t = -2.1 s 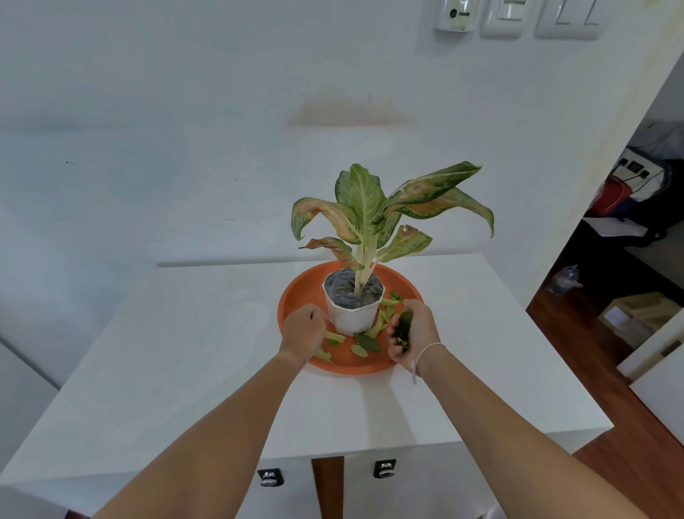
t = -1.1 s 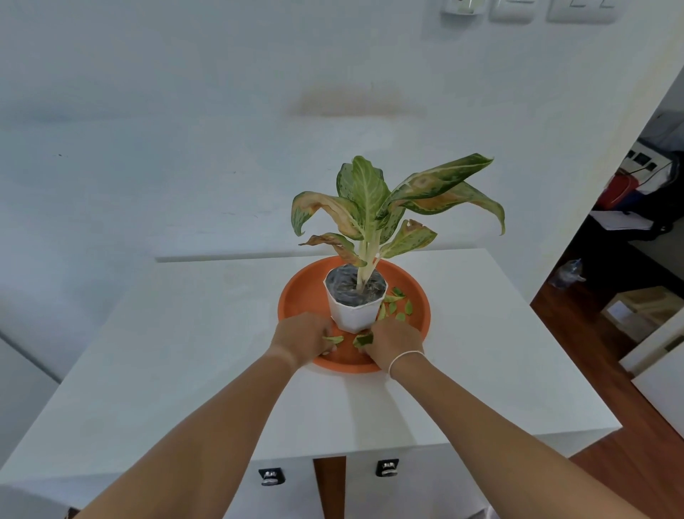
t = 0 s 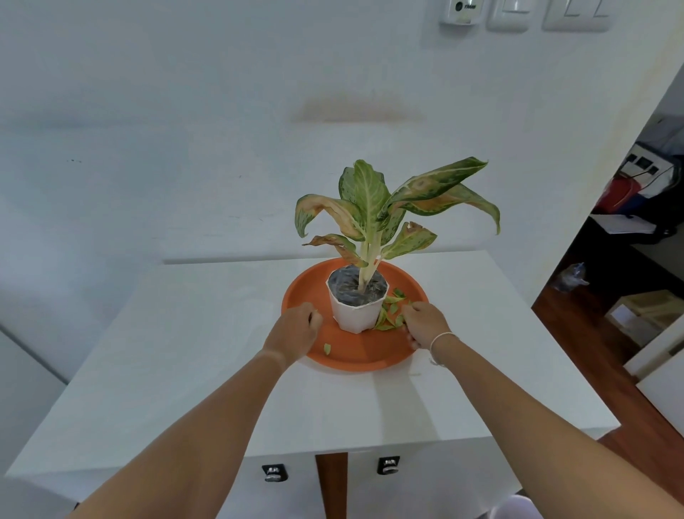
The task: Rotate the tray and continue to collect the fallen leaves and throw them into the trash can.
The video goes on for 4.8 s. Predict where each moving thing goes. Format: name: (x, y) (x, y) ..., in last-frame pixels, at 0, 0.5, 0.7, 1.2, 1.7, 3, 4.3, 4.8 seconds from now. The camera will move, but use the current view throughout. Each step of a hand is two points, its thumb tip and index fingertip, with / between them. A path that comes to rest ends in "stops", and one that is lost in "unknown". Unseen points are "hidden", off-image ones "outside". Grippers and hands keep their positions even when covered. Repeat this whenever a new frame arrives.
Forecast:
handful of light green leaves: (313, 320) (323, 341) hidden hidden hidden (289, 355) (599, 463) outside
handful of mixed green leaves: (403, 319) (388, 316) (384, 319) (387, 314) (392, 309) (385, 324) (630, 489) outside
left hand: (312, 312)/(309, 327) (321, 328)/(317, 345) (336, 345)/(319, 345) (326, 331)/(320, 341) (310, 311)/(313, 326) (280, 340)/(281, 346) (594, 441)/(599, 448) outside
right hand: (407, 316)/(407, 322) (389, 315)/(388, 313) (382, 327)/(381, 310) (398, 315)/(397, 325) (401, 304)/(407, 320) (388, 314)/(385, 326) (653, 482)/(656, 483) outside

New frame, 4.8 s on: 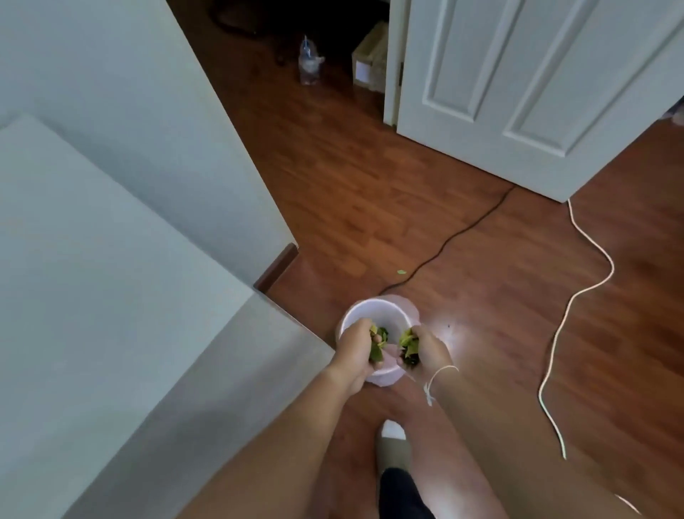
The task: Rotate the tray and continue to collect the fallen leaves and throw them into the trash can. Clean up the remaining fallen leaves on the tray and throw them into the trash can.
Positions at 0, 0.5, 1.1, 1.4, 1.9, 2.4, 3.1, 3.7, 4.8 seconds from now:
handful of light green leaves: (376, 345) (375, 329) hidden hidden hidden hidden hidden hidden hidden
handful of mixed green leaves: (409, 347) (395, 353) (381, 341) (381, 341) (381, 341) hidden hidden hidden hidden
left hand: (371, 332)/(375, 337) (373, 316)/(386, 322) (367, 308)/(370, 318) (371, 279)/(370, 290) (179, 104)/(216, 119) outside outside outside outside
right hand: (410, 333)/(403, 337) (397, 329)/(395, 331) (398, 314)/(397, 324) (402, 288)/(400, 297) (314, 83)/(332, 100) outside outside outside outside

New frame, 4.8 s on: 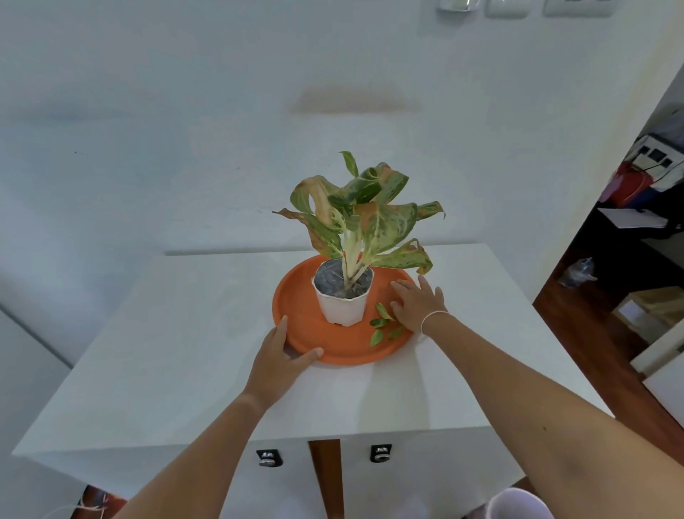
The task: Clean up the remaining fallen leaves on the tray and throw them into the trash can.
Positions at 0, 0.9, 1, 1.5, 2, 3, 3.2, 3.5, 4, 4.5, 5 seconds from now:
small bunch of green leaves: (384, 324) (377, 324) (373, 329) (376, 330) (397, 316) (377, 340) (383, 334) (390, 326) (403, 312) stops
right hand: (393, 300)/(392, 280) (367, 334)/(376, 319) (372, 329)/(378, 324) (380, 320)/(376, 316) (358, 334)/(363, 337) (369, 325)/(385, 338) (367, 346)/(385, 339) (384, 335)/(387, 335) (412, 298)/(394, 304) (381, 318)/(405, 316) (388, 323)/(404, 314)

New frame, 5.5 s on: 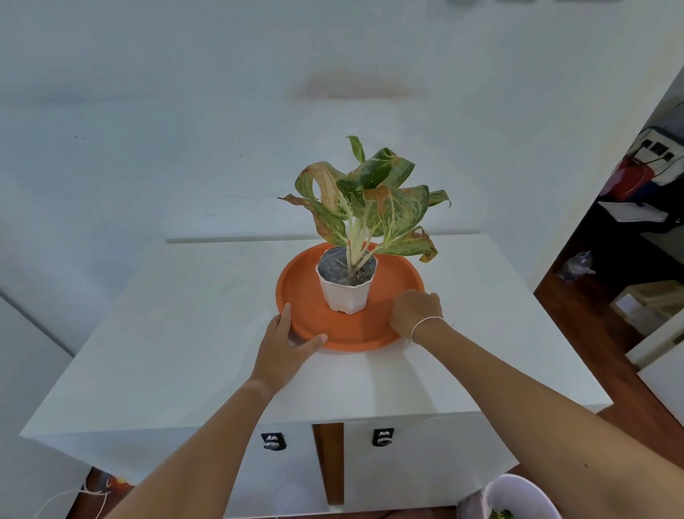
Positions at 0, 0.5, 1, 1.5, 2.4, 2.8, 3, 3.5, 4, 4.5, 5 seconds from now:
small bunch of green leaves: (414, 305) (420, 307) (440, 316) (502, 349) outside outside outside outside hidden hidden hidden
left hand: (326, 334)/(289, 298) (326, 333)/(291, 301) (320, 334)/(295, 308) (483, 410)/(495, 397) outside outside outside outside (545, 486)/(542, 479) (545, 490)/(541, 483) (548, 495)/(547, 499)
right hand: (399, 304)/(401, 309) (422, 288)/(417, 310) (438, 306)/(442, 319) (501, 331)/(499, 339) outside outside outside outside outside/(575, 517) (579, 512)/(574, 506) (559, 497)/(557, 493)

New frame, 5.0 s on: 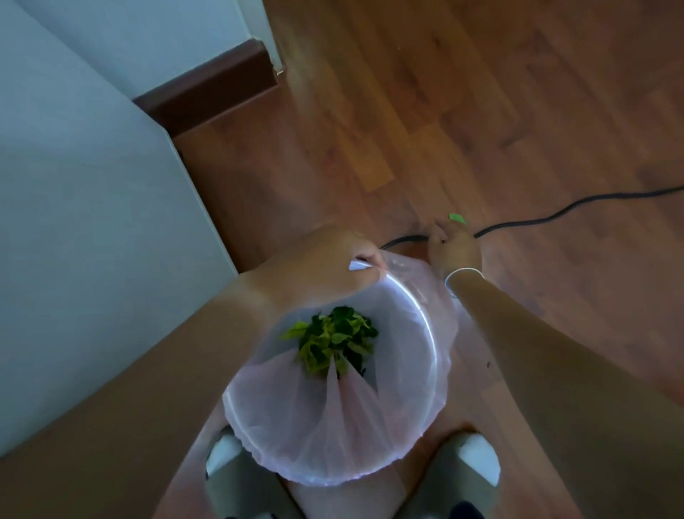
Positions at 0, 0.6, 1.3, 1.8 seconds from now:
single small green leaf: (457, 218) (454, 219) (433, 230) hidden
left hand: (387, 270)/(390, 274) (395, 271)/(399, 274) (361, 268)/(371, 261) (293, 321)/(301, 257)
right hand: (437, 231)/(435, 223) (437, 237)/(444, 221) (436, 254)/(428, 235) (352, 401)/(344, 350)

